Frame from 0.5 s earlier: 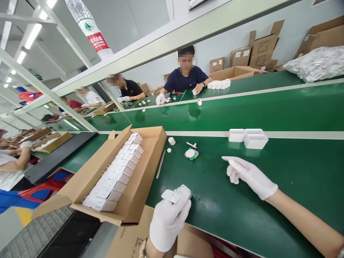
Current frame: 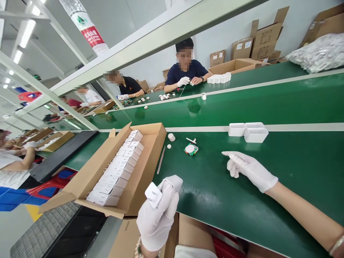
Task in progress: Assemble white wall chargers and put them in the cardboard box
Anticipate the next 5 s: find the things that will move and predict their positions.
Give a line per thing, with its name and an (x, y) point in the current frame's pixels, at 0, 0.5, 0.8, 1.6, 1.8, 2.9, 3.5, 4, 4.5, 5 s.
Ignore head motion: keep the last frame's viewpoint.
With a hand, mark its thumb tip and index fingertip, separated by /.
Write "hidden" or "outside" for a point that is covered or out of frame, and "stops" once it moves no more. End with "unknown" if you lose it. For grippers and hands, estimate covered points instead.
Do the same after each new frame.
white wall charger: (166, 189) (184, 190) (190, 181) (208, 196) (203, 183) (231, 184) (223, 184) (217, 172) (223, 161) (220, 155)
left hand: (175, 194)/(179, 185) (189, 195)/(194, 185) (182, 174)/(187, 171) (206, 196)/(209, 188) (212, 193)/(218, 186) (182, 185)/(188, 184) (184, 184)/(188, 182) (223, 178)/(228, 163) (221, 162)/(224, 149) (221, 163)/(219, 154)
right hand: (231, 154)/(222, 154) (230, 154)/(221, 156) (231, 154)/(222, 156) (229, 165)/(219, 157) (218, 200)/(209, 178) (237, 206)/(222, 196) (231, 199)/(218, 192) (216, 179)/(213, 167) (227, 167)/(231, 147) (229, 163)/(228, 146)

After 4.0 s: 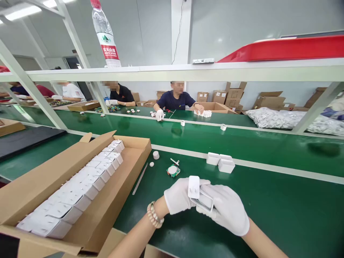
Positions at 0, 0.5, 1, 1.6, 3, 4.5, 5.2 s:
white wall charger: (200, 196) (205, 186) (203, 180) (206, 185) (212, 181) (205, 183) (205, 182)
left hand: (205, 202)/(210, 188) (203, 187)/(207, 175) (203, 189)/(202, 179) (209, 194)/(208, 187) (211, 186)/(215, 198) (202, 183)/(204, 182) (205, 181)/(205, 184)
right hand: (198, 204)/(197, 191) (208, 192)/(212, 174) (210, 189)/(210, 173) (210, 192)/(208, 180) (217, 175)/(210, 179) (201, 188)/(213, 168) (199, 188)/(200, 175)

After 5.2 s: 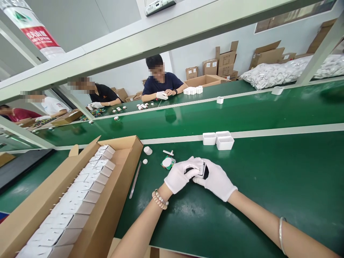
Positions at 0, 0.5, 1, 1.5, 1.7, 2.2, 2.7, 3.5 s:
left hand: (200, 170)/(200, 172) (202, 171)/(203, 173) (200, 175)/(207, 170) (200, 182)/(205, 162) (197, 184)/(200, 160) (200, 179)/(200, 178) (200, 177)/(197, 181) (197, 181)/(196, 182)
right hand: (196, 178)/(196, 162) (196, 177)/(195, 163) (196, 178)/(200, 151) (196, 180)/(192, 161) (198, 180)/(192, 160) (196, 181)/(200, 151) (215, 167)/(199, 160) (211, 159)/(213, 158)

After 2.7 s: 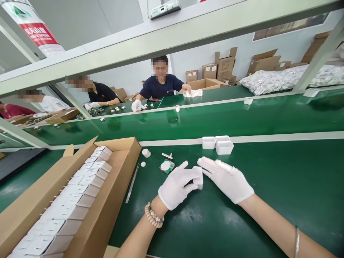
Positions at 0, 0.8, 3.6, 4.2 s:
white wall charger: (198, 178) (198, 178) (74, 166) hidden
left hand: (200, 183)/(197, 187) (197, 186)/(196, 188) (101, 149)/(100, 145) (177, 161)/(174, 156)
right hand: (215, 172)/(199, 164) (211, 164)/(213, 163) (202, 173)/(197, 173) (198, 176)/(196, 173)

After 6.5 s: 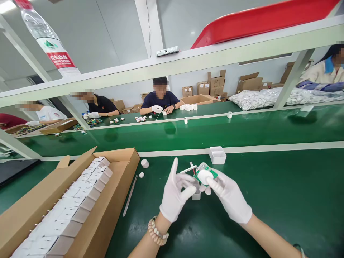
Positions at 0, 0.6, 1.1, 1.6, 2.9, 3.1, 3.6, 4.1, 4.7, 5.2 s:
circuit board with white plug plate: (203, 175) (195, 198) (185, 189) (193, 198) (195, 202) (196, 201) (196, 200) (198, 199) (198, 195) (194, 192)
white plastic charger shell: (196, 192) (196, 192) (196, 192) (199, 190) (201, 191) (201, 192) (200, 192) (197, 188) (197, 187) (200, 186)
left hand: (195, 187)/(174, 159) (203, 216)/(201, 179) (193, 197)/(188, 173) (199, 206)/(197, 176) (203, 209)/(202, 181) (204, 211)/(202, 182) (205, 207)/(203, 180) (203, 205)/(201, 175) (202, 203)/(195, 169) (204, 191)/(202, 177)
right hand: (206, 177)/(201, 169) (203, 193)/(201, 208) (206, 197)/(202, 168) (196, 201)/(193, 178) (200, 196)/(195, 177) (200, 197)/(195, 179) (201, 199)/(195, 180) (196, 199)/(193, 180) (199, 196)/(193, 173) (197, 194)/(202, 172)

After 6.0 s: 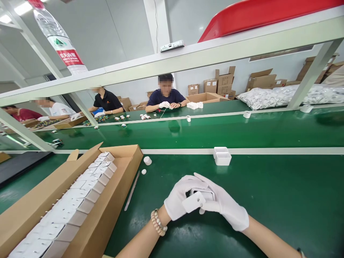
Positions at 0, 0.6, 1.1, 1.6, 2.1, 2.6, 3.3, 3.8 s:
circuit board with white plug plate: (197, 200) (195, 198) (194, 196) (193, 191) (192, 191) (195, 199) (196, 201) (195, 202)
white plastic charger shell: (206, 196) (206, 195) (206, 194) (206, 191) (203, 188) (205, 193) (209, 196) (209, 197)
left hand: (206, 201)/(209, 190) (212, 212)/(201, 176) (210, 203)/(206, 182) (205, 197)/(203, 177) (202, 194)/(203, 184) (209, 209)/(211, 206) (198, 203)/(201, 192) (207, 206)/(214, 190)
right hand: (198, 206)/(194, 175) (198, 200)/(194, 184) (198, 197)/(193, 185) (196, 197)/(191, 181) (198, 187)/(192, 182) (201, 189)/(196, 184) (198, 196)/(196, 193) (201, 196)/(198, 198)

